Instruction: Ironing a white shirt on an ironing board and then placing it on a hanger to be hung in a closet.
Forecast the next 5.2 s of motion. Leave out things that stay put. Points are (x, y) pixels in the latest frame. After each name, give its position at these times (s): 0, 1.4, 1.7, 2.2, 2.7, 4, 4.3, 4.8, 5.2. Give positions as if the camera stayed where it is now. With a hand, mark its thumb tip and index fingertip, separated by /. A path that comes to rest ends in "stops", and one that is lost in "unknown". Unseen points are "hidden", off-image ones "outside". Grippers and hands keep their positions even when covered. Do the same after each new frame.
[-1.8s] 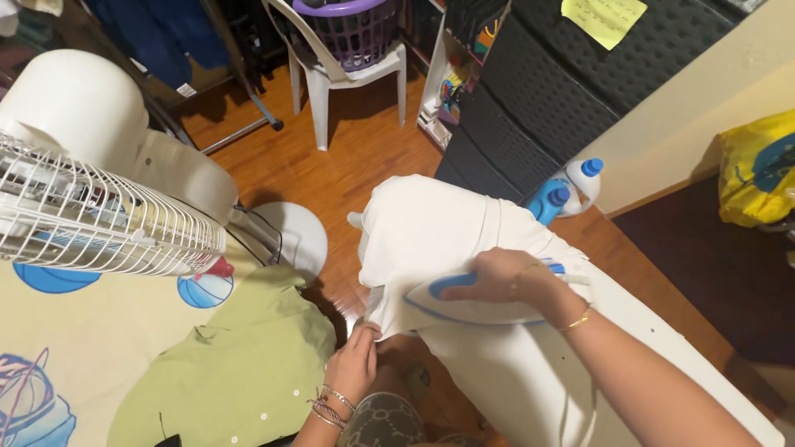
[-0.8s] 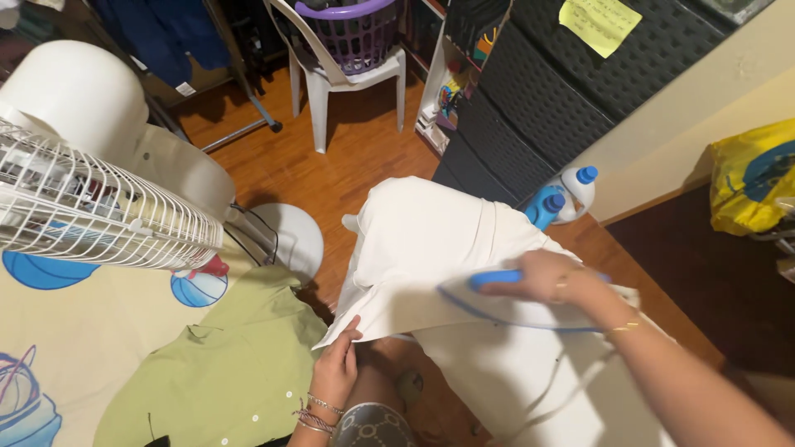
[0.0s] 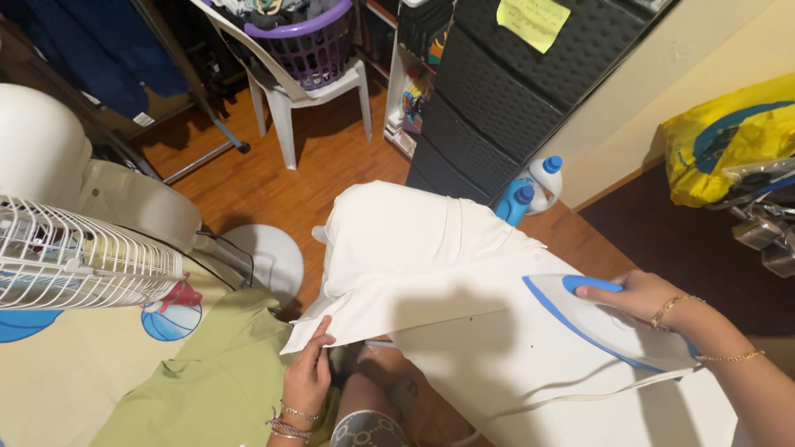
blue and white iron: (609, 323) (778, 401) (732, 411) (689, 380) stops
white shirt: (404, 255) (432, 249) (431, 235) (452, 233) (390, 217) (404, 203) (397, 185) (395, 214) (437, 289)
left hand: (323, 352)/(327, 343) (370, 334)/(381, 297) (397, 300)/(419, 267) (406, 274)/(423, 255) (349, 187)/(350, 187) (304, 263)/(306, 265) (276, 199)/(284, 199) (349, 354)/(341, 271) unknown
right hand: (580, 292)/(619, 319) (686, 368)/(718, 405) (633, 392)/(671, 386) (504, 285)/(519, 241) (377, 233)/(392, 187) (497, 105)/(498, 107) (502, 116)/(504, 114) (541, 52)/(526, 43) (550, 213)/(537, 214)

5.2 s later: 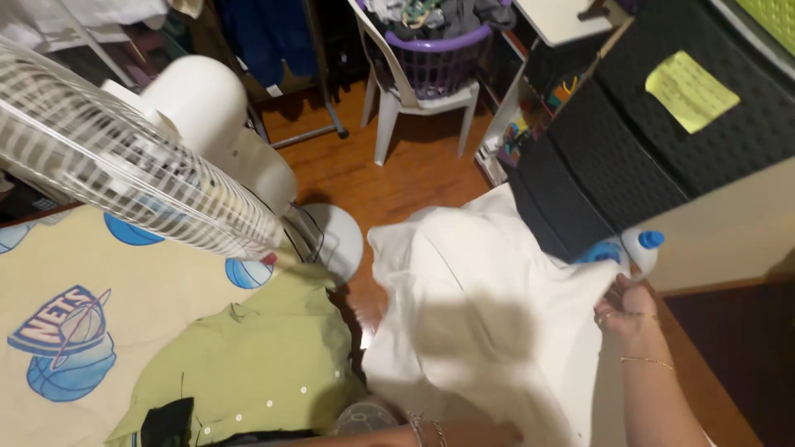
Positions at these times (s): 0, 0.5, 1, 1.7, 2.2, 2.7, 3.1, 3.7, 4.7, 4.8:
blue and white iron: outside outside outside outside outside outside outside (622, 407) (500, 341) (498, 333)
white shirt: (478, 310) (485, 306) (471, 285) (461, 274) (455, 288) (475, 282) (462, 263) (462, 263) (457, 264) (455, 263)
right hand: (618, 271)/(604, 268) (531, 391)/(542, 410) (544, 298)/(535, 295) (526, 268)/(515, 260) (527, 277)/(525, 273) (586, 327)/(595, 318) outside (635, 394)/(616, 408) (488, 280)/(482, 306) (486, 277)/(482, 301)

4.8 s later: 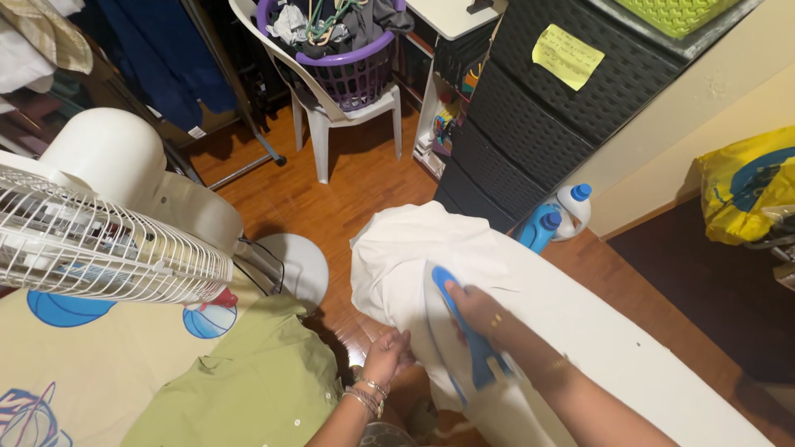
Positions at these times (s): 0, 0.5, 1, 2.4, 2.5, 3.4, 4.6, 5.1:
blue and white iron: (466, 338) (528, 411) outside hidden hidden hidden hidden hidden
white shirt: (420, 273) (418, 279) (421, 274) (389, 344) (353, 373) (60, 445) outside outside
left hand: (407, 333)/(407, 341) (400, 331)/(385, 320) (471, 357)/(458, 317) outside outside outside unknown
right hand: (449, 281)/(451, 306) (489, 345)/(496, 372) (673, 436)/(705, 443) (387, 427)/(357, 359) outside outside outside outside

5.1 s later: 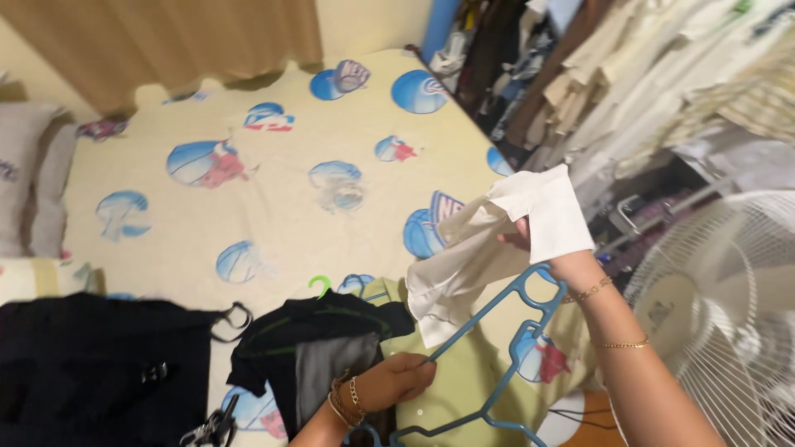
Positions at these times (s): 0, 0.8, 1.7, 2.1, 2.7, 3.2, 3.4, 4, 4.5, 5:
white shirt: (497, 242) (545, 268) (445, 247) (431, 254) (465, 276) (494, 276) (502, 270) (467, 277) (430, 235) (428, 248)
blue plastic hanger: (472, 379) (493, 381) (464, 320) (469, 342) (484, 350) (500, 346) (512, 383) (448, 332) (419, 309) (333, 183)
left hand: (430, 369)/(412, 390) (462, 341)/(463, 353) (413, 308)/(407, 331) (427, 318)/(424, 338) (442, 336)/(440, 359) (456, 343)/(447, 367) (461, 358)/(446, 382) (424, 294)/(426, 315) (394, 263)/(402, 252) (425, 278)/(430, 267)
right hand: (519, 223)/(516, 208) (578, 285)/(609, 250) (559, 221)/(570, 222) (518, 222)/(520, 218) (518, 236)/(516, 221) (550, 206)/(550, 210) (573, 192)/(578, 208) (522, 264)/(519, 257) (547, 250)/(536, 242) (468, 268)/(447, 229)

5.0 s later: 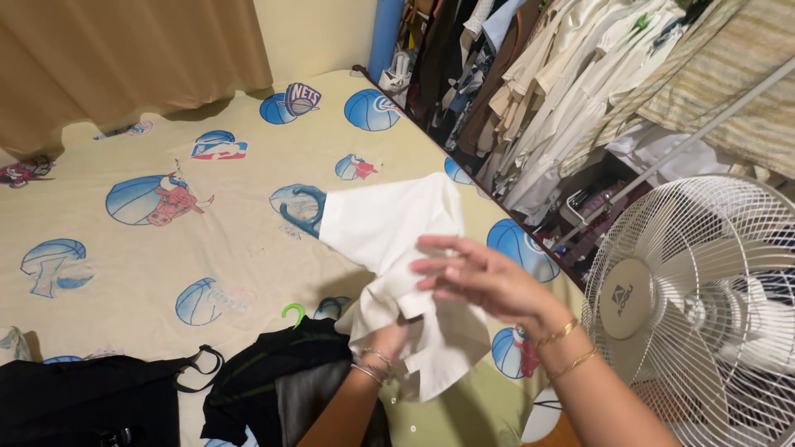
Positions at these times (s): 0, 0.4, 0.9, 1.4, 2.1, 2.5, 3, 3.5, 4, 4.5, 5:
white shirt: (404, 267) (402, 256) (403, 256) (419, 261) (432, 286) (423, 310) (458, 287) (437, 294) (412, 269) (376, 306) (402, 337)
blue plastic hanger: (304, 214) (389, 244) (395, 256) (414, 268) (341, 260) (288, 255) (517, 364) (510, 361) (509, 304) (445, 292) (508, 314)
left hand: (404, 298)/(407, 286) (406, 282)/(398, 255) (412, 316)/(403, 286) (406, 311)/(404, 289) (394, 170)/(388, 158) (469, 246)/(465, 217) (436, 166)/(425, 166) (371, 151)/(345, 146) (305, 139)/(315, 138) (446, 294)/(433, 269) (497, 301)/(459, 303)
right hand: (452, 280)/(427, 246) (456, 328)/(465, 275) (474, 307)/(463, 316) (466, 323)/(463, 312) (480, 365)/(476, 334) (468, 370)/(465, 335) (502, 361)/(504, 337) (512, 355)/(514, 333) (513, 355)/(515, 331) (495, 352)/(494, 323) (455, 316)/(452, 307)

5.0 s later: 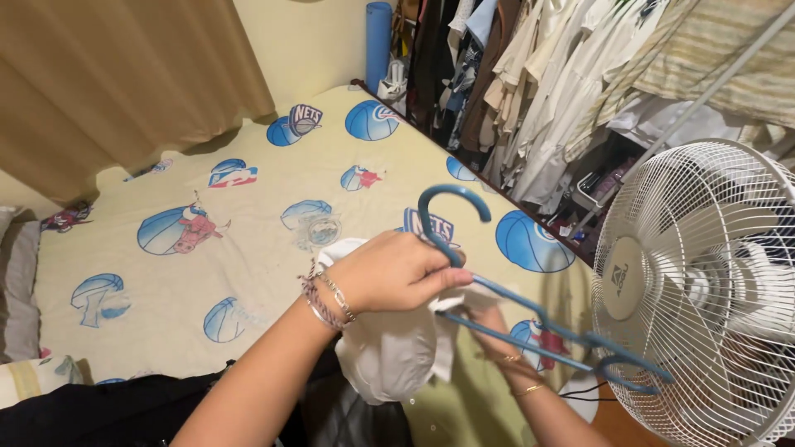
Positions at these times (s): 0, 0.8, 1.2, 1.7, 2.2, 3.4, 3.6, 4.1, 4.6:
white shirt: (395, 329) (403, 318) (413, 313) (415, 349) (430, 309) (441, 328) (450, 341) (444, 330) (457, 347)
blue plastic hanger: (478, 292) (438, 287) (427, 297) (448, 306) (497, 289) (478, 300) (472, 306) (482, 305) (496, 319)
left hand: (463, 279)/(432, 287) (428, 304)/(407, 307) (422, 307)/(413, 299) (438, 321)/(437, 313) (316, 256)/(325, 248) (428, 302)/(405, 272) (435, 296)/(427, 286) (451, 289)/(441, 276) (452, 270)/(455, 277)
right hand: (455, 305)/(453, 296) (469, 270)/(459, 280) (471, 275)/(475, 259) (457, 284)/(436, 279) (535, 231)/(523, 231) (493, 236)/(485, 242) (478, 252)/(472, 257) (494, 246)/(486, 256) (520, 265)/(510, 269)

